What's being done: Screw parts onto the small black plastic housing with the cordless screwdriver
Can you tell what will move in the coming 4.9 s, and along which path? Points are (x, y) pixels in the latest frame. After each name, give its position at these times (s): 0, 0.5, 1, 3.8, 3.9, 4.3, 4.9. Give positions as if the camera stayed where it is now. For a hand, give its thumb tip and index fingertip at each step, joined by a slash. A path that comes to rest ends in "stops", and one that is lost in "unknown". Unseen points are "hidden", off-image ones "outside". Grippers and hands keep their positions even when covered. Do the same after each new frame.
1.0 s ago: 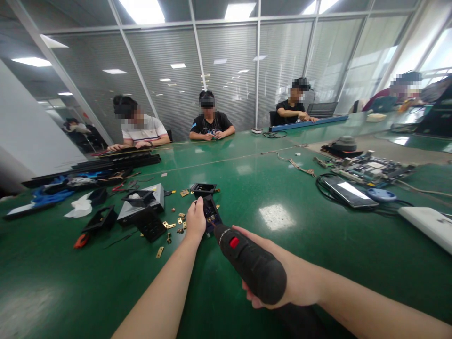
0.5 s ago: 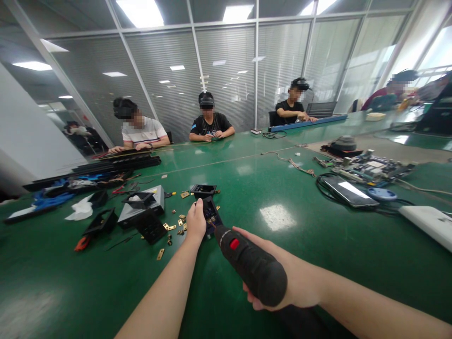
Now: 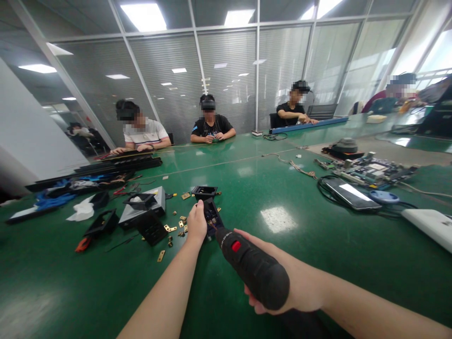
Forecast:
black cordless screwdriver with red switch: (253, 268) (253, 270) (249, 265) (255, 268) (257, 269) (253, 275) (265, 259)
right hand: outside/(231, 228) outside/(231, 227) outside/(231, 227) outside/(227, 229) outside/(228, 227) outside/(230, 230) (289, 336)/(239, 227)

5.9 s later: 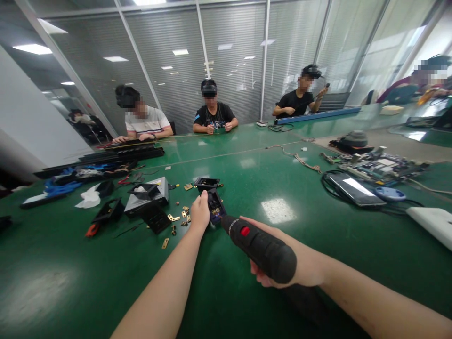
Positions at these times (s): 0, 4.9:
right hand: (258, 299)/(239, 217) (252, 320)/(231, 219)

